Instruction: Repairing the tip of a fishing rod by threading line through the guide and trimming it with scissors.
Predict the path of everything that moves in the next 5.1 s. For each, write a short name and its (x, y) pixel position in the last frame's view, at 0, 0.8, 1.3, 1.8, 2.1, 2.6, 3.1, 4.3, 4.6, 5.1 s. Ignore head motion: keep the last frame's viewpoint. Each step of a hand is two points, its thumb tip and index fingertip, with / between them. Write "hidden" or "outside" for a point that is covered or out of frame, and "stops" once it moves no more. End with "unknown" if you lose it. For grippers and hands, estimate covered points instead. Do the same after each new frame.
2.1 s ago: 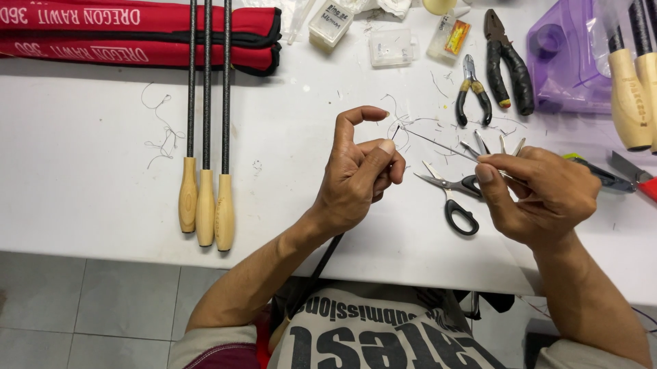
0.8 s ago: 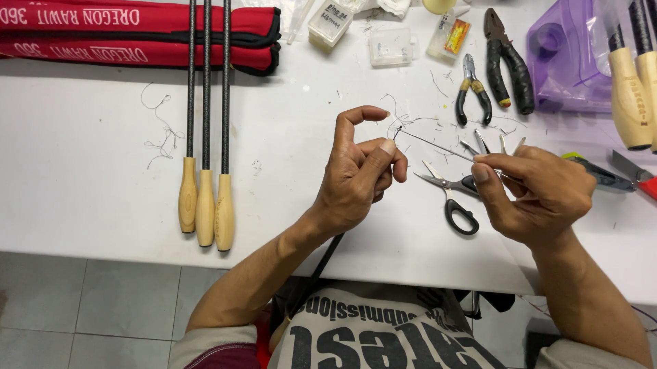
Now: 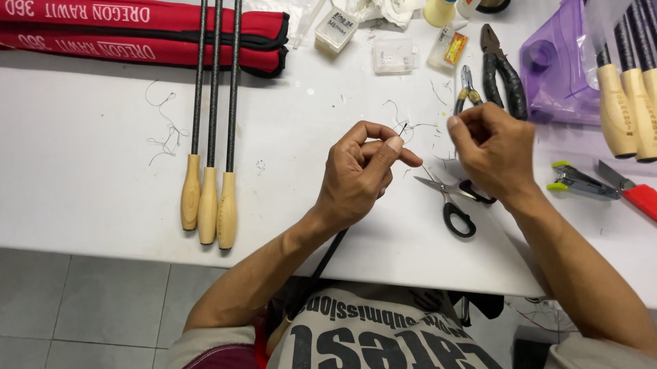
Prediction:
black fishing rod with wooden handle: (340, 236) (338, 232) (340, 231) (341, 232) (341, 233) (342, 233) (344, 229) (312, 217) (302, 191) (262, 121)
black-handled scissors: (452, 195) (452, 195) (452, 197) (464, 166) (456, 158) (472, 185) (455, 192) (444, 208) stops
long metal needle: (450, 111) (403, 94) stops
left hand: (398, 142)/(396, 145) (397, 139)/(397, 140) (397, 138)/(396, 141) (399, 142)/(395, 149) (401, 143)/(396, 152) (400, 140)/(394, 150) (399, 135)/(393, 151) (375, 53)/(364, 79) (306, 20)/(311, 45) (79, 57)/(119, 72)
right hand: (454, 118)/(460, 123) (421, 103)/(438, 111) (464, 227)/(465, 186) (466, 205)/(472, 152) (467, 191)/(468, 142) (470, 215)/(479, 166) (465, 217)/(472, 188) (308, 175)/(307, 219) (299, 123)/(302, 168) (243, 48)/(267, 96)

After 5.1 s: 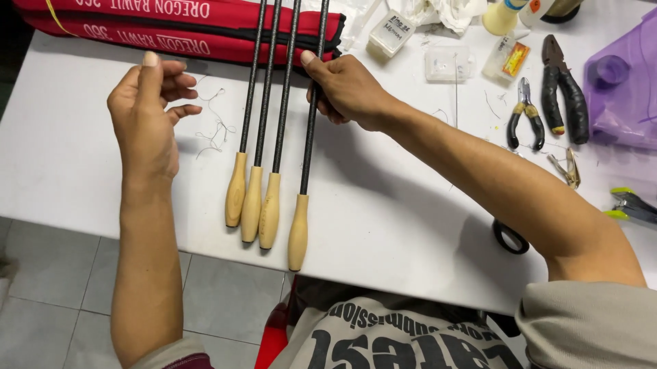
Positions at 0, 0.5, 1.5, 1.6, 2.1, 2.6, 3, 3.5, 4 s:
black fishing rod with wooden handle: (312, 125) (302, 116) stops
long thin dark thread: (215, 120) (215, 120) (215, 120) (215, 120) (215, 120) (215, 120) (216, 129) (262, 128) (396, 125)
left hand: (151, 56)/(183, 71) (160, 77)/(187, 87) (191, 94)/(190, 92) (199, 99)/(199, 97) (211, 107)/(211, 114) (210, 105)/(200, 99) (212, 99)/(209, 104) (261, 67)/(246, 77) (358, 37)/(362, 53)
right hand: (303, 51)/(322, 101) (291, 43)/(318, 91) (328, 100)/(335, 148) (350, 135)/(349, 170) (459, 183)/(435, 202) (472, 182)/(440, 195) (482, 180)/(453, 196) (413, 164)/(395, 145) (413, 130)/(385, 152)

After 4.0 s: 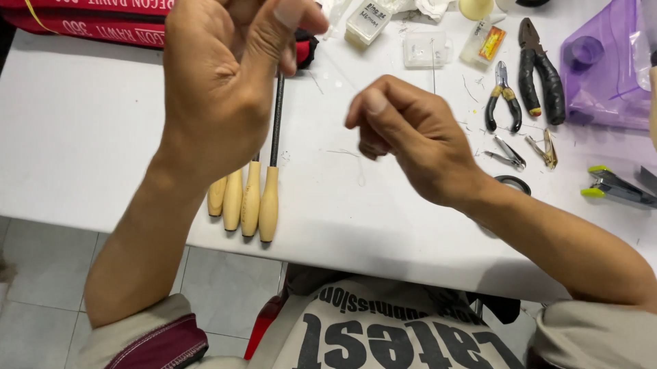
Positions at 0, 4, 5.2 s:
black-handled scissors: (508, 187) (508, 187) (527, 179)
long thin dark thread: (344, 87) (511, 224) (511, 224)
left hand: outside/(313, 21) (367, 189)/(368, 165) (410, 244)/(422, 219)
right hand: (374, 101)/(351, 126) (654, 247)/outside (545, 187)/(558, 178)

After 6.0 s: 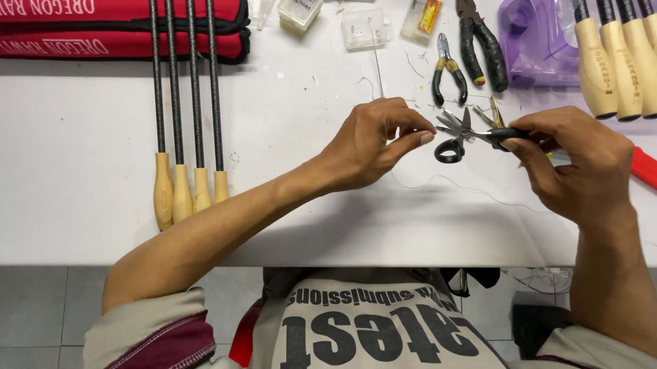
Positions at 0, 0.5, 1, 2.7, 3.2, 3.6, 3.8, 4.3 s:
black fishing rod with wooden handle: (607, 14) (607, 14) (607, 14) (607, 14) (607, 14) outside outside outside
black-handled scissors: (470, 137) (481, 163) (502, 126) (503, 133) stops
long thin dark thread: (452, 182) (465, 187) stops
left hand: (429, 139)/(431, 131) (350, 129)/(355, 79) (348, 179)/(346, 156) (54, 74)/(68, 74) (56, 87)/(72, 88) (54, 86)/(72, 88) (58, 84)/(73, 85) (83, 45)/(94, 48)
right hand: (509, 132)/(519, 126) (516, 143)/(512, 134) (544, 117)/(535, 117) outside (579, 11)/(595, 21) (572, 12)/(594, 38) (577, 5)/(598, 26) (622, 21)/(619, 46)

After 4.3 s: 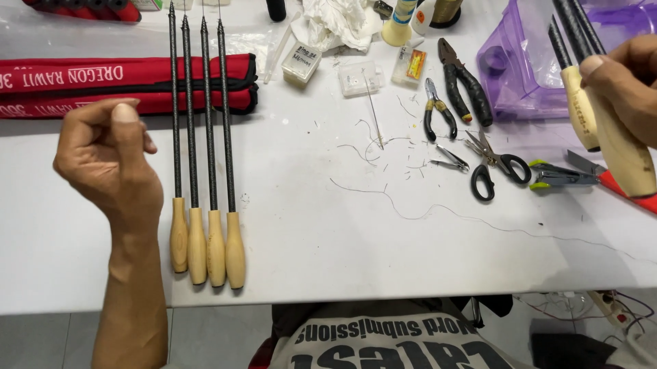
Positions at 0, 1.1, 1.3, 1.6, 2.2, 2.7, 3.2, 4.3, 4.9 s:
black fishing rod with wooden handle: (585, 53) (337, 155) (324, 172) (287, 208) (332, 255) (333, 256) (345, 255) (336, 277) (336, 294)
long thin dark thread: (467, 217) (467, 217) (467, 217) (467, 217) (559, 242) (409, 173) (417, 171) (438, 146) (422, 170)
right hand: (587, 64)/(589, 83) (347, 235)/(350, 247) (318, 276)/(319, 280) (377, 225)/(375, 223) (375, 192)/(379, 189) (415, 176)/(418, 181) (425, 171)/(419, 166) (451, 147)/(448, 152) (436, 170)/(435, 170)

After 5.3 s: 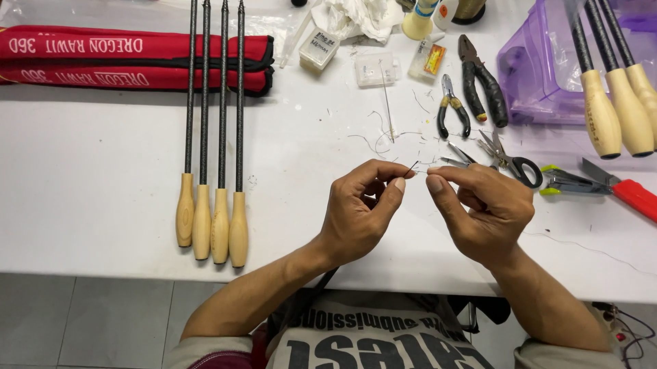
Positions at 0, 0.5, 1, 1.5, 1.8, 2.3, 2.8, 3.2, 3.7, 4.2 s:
black fishing rod with wooden handle: (332, 273) (324, 284) (324, 284) (331, 275) (339, 262) (342, 261) (343, 267) (340, 272) (335, 274) (333, 276)
left hand: (400, 180)/(412, 176) (403, 182)/(407, 156) (405, 181)/(415, 157) (400, 181)/(411, 159) (399, 179)/(411, 158) (402, 183)/(417, 165) (409, 189)/(423, 172) (409, 174)/(422, 173) (404, 171)/(416, 177) (403, 183)/(406, 169)
right hand: (431, 178)/(433, 173) (429, 177)/(428, 174) (427, 176)/(426, 172) (428, 184)/(451, 137) (423, 183)/(422, 144) (434, 171)/(422, 160) (427, 171)/(425, 162) (422, 174)/(422, 169) (429, 182)/(424, 180) (444, 174)/(443, 172)

